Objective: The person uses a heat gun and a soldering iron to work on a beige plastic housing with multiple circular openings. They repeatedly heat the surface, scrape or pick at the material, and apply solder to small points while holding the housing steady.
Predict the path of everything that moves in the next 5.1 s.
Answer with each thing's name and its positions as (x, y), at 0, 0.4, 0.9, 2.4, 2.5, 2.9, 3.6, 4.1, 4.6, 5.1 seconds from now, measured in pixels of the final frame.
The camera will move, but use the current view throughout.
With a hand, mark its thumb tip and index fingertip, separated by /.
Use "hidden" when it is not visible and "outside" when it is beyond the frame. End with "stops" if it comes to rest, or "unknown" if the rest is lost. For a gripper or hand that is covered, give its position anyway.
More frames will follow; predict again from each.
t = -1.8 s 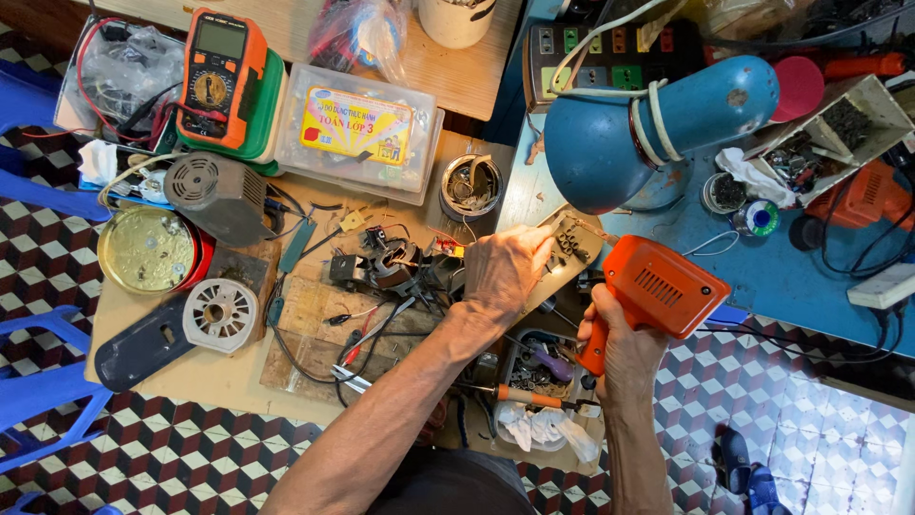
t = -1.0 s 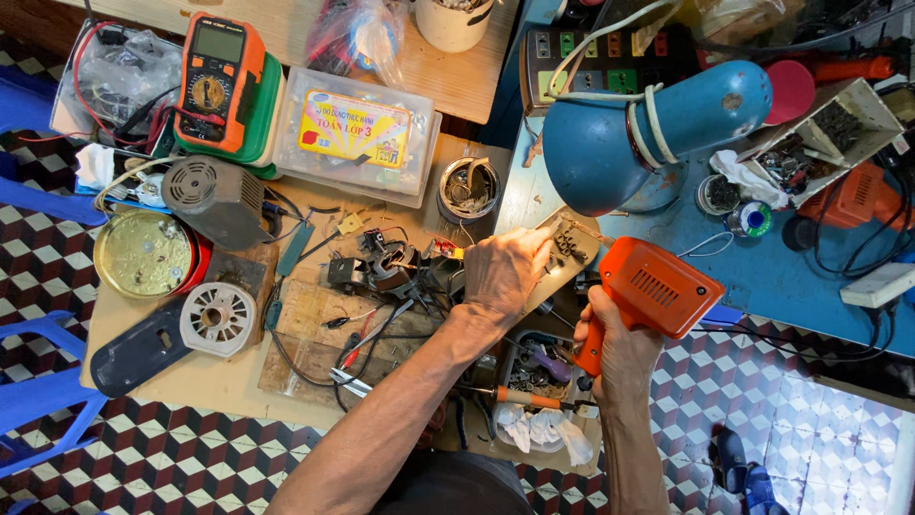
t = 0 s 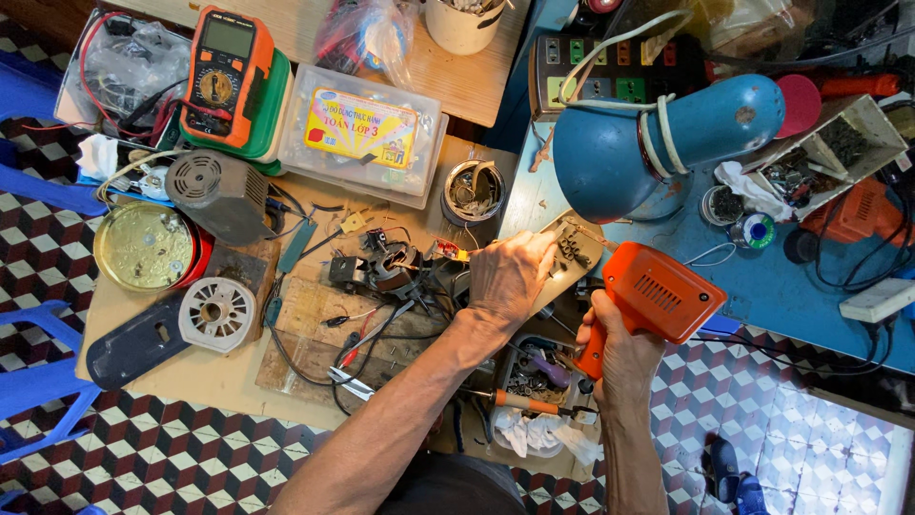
orange soldering gun: (653, 295) (658, 293) (661, 293) (661, 292) (659, 292) (657, 289) (668, 268) stops
thin metal pick tool: (555, 226) (557, 226) (558, 229) (552, 225) (552, 225) (551, 225) (561, 240) (558, 249) (546, 256) (547, 255)
left hand: (553, 245)/(547, 243) (551, 247)/(543, 248) (549, 248)/(542, 257) (549, 247)/(545, 248) (548, 248)/(546, 247) (554, 245)/(547, 242) (548, 255)/(540, 256) (550, 258)/(543, 260) (529, 264)/(530, 262) (536, 260)/(532, 262)
right hand: (597, 297)/(608, 291) (600, 296)/(612, 292) (604, 297)/(613, 290) (602, 295)/(614, 290) (601, 294)/(614, 289) (601, 293)/(610, 289) (615, 284)/(624, 276) (611, 281)/(620, 273) stops

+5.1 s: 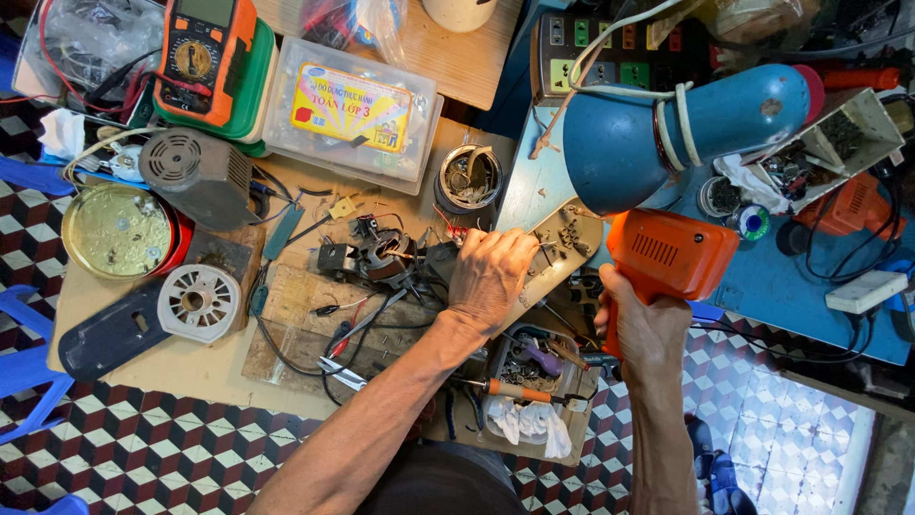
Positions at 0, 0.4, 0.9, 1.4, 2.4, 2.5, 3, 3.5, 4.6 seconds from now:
orange soldering gun: (663, 256) (661, 257) (658, 255) (664, 253) (668, 265) (669, 263) (675, 271) (669, 271) (659, 285)
thin metal pick tool: (545, 245) (544, 243) (544, 242) (545, 241) (558, 232) (562, 227) (557, 214) stops
left hand: (534, 250)/(529, 252) (533, 249)/(528, 249) (534, 249)/(530, 250) (534, 249)/(530, 251) (546, 246)/(542, 236) (545, 240)/(543, 231) (544, 221)/(542, 220) (545, 223)/(540, 225) (548, 227)/(538, 229)
right hand: (608, 272)/(616, 266) (606, 271)/(615, 269) (604, 272)/(611, 268) (614, 270)/(619, 264) (616, 276)/(621, 270) (617, 276)/(621, 272) (619, 282)/(626, 279) (613, 281)/(617, 278) (603, 288)/(607, 283)

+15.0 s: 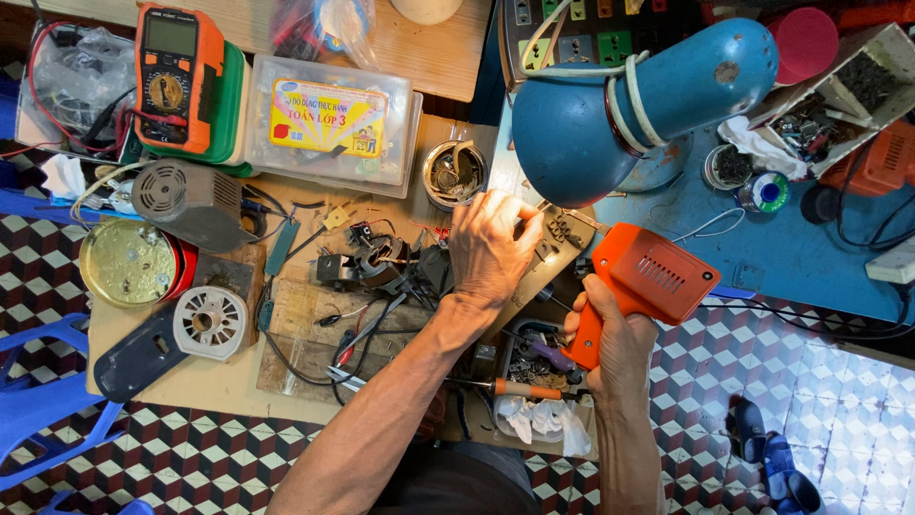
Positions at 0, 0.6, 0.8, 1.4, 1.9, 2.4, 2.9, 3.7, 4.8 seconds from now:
orange soldering gun: (646, 276) (645, 276) (644, 277) (659, 279) (655, 276) (655, 274) (653, 255) (660, 253) (666, 258)
thin metal pick tool: (542, 207) (543, 211) (540, 211) (481, 233) (475, 267) (474, 270) stops
left hand: (538, 216)/(527, 223) (535, 218)/(525, 225) (530, 221)/(520, 224) (469, 246)/(475, 226) (490, 265)/(486, 239) stops
right hand: (590, 283)/(592, 280) (593, 283)/(590, 284) (597, 286)/(587, 283) (606, 285)/(609, 285) (607, 285)/(611, 281) (604, 283)/(611, 279) (603, 274)/(614, 268) (610, 273)/(617, 271) (615, 278)/(622, 276)

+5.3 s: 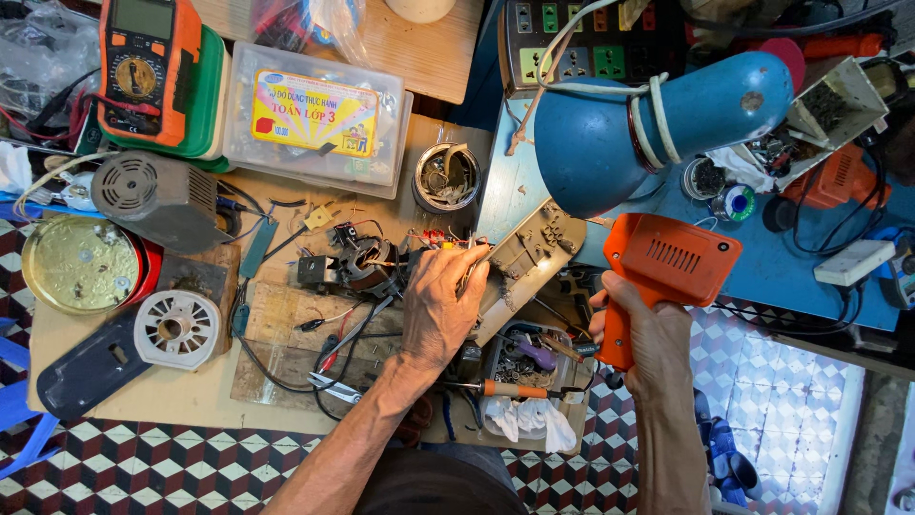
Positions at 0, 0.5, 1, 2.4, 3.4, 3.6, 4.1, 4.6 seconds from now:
orange soldering gun: (663, 262) (662, 265) (689, 289) (799, 280) stops
looped solder wire: (706, 223) (706, 223) (706, 223) (682, 230) (664, 275) (659, 247) (651, 231) (654, 230)
thin metal pick tool: (466, 278) (466, 277) (467, 274) hidden hidden (512, 175) stops
left hand: (484, 271)/(481, 250) (484, 270)/(480, 249) (477, 270)/(474, 249) (497, 171)/(486, 169) (510, 169)/(509, 174) (513, 232)/(507, 212) (509, 241)/(510, 222) (511, 241)/(512, 221)
right hand: (609, 279)/(610, 277) (605, 281)/(608, 278) (631, 298)/(625, 294) (635, 236)/(643, 250) (604, 237)/(607, 235) (595, 220)/(598, 216) (586, 212)/(591, 204) (587, 216)/(594, 203)

